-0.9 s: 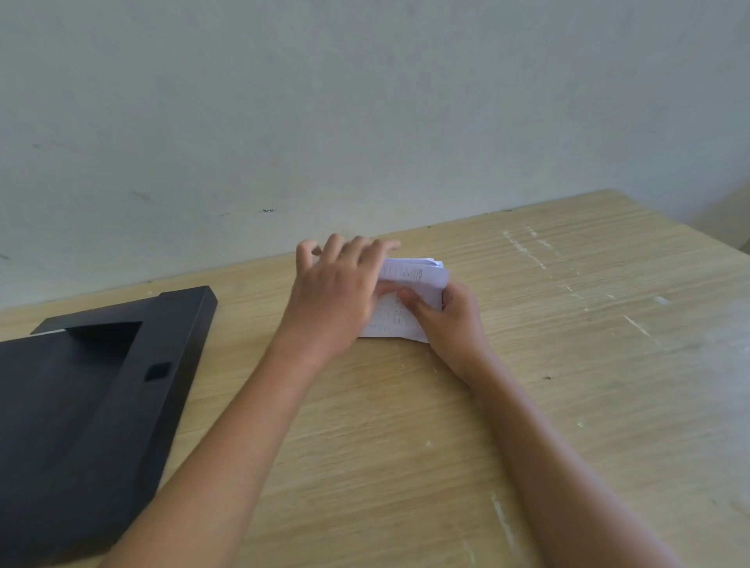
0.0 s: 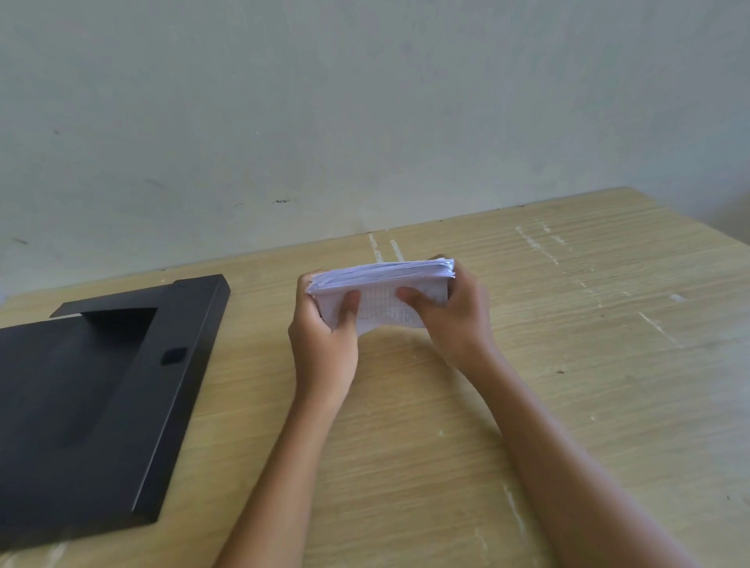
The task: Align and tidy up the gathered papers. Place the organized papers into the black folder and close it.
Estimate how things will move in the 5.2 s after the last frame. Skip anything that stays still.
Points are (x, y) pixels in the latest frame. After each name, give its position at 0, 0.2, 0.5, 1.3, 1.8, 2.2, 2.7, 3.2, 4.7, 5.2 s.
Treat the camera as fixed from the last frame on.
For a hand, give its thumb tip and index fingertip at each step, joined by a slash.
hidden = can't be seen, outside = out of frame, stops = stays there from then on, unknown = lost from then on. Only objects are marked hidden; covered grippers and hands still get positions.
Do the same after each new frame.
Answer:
stack of white papers: (381, 297) (379, 294) (375, 295) (382, 293) (373, 299) (350, 307) (345, 302) (360, 296) (91, 372) (93, 390)
left hand: (351, 293)/(336, 280) (348, 286)/(335, 281) (337, 304)/(329, 298) (362, 283)/(321, 237) (366, 272)/(361, 263) (324, 302)/(331, 303) (321, 307)/(315, 307) (339, 319)/(337, 333) (69, 383)/(54, 379) (38, 373)/(46, 363)
right hand: (396, 290)/(415, 282) (398, 289)/(409, 273) (387, 297)/(403, 276) (403, 296)/(400, 297) (388, 281)/(396, 269) (373, 292)/(363, 298) (366, 291)/(367, 291) (364, 313)/(386, 304) (78, 522)/(140, 414) (75, 509)/(118, 419)

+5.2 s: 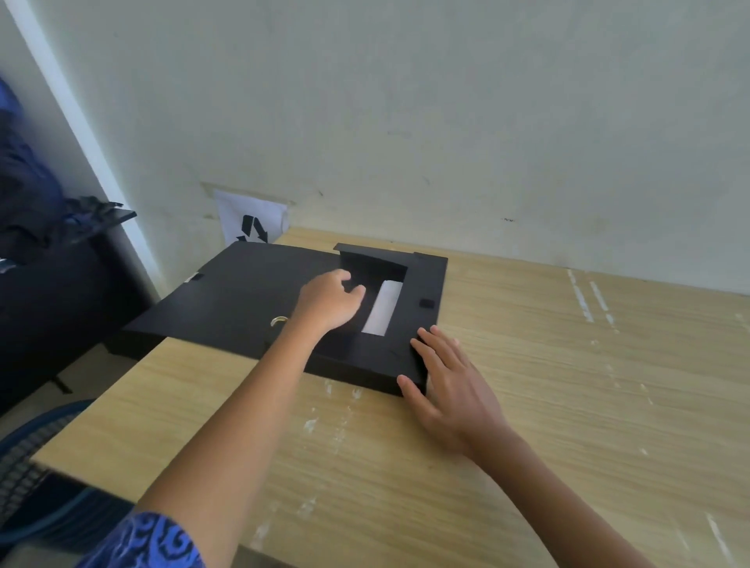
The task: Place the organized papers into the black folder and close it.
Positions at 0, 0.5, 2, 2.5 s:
black box folder: (316, 314) (338, 306) (368, 317) (414, 321)
left hand: (361, 285)/(352, 280) (171, 332)/(145, 334) (371, 371)/(385, 357) (415, 387)/(416, 341)
right hand: (399, 373)/(410, 333) (308, 375)/(311, 338) (423, 323)/(422, 333) (463, 342)/(481, 346)

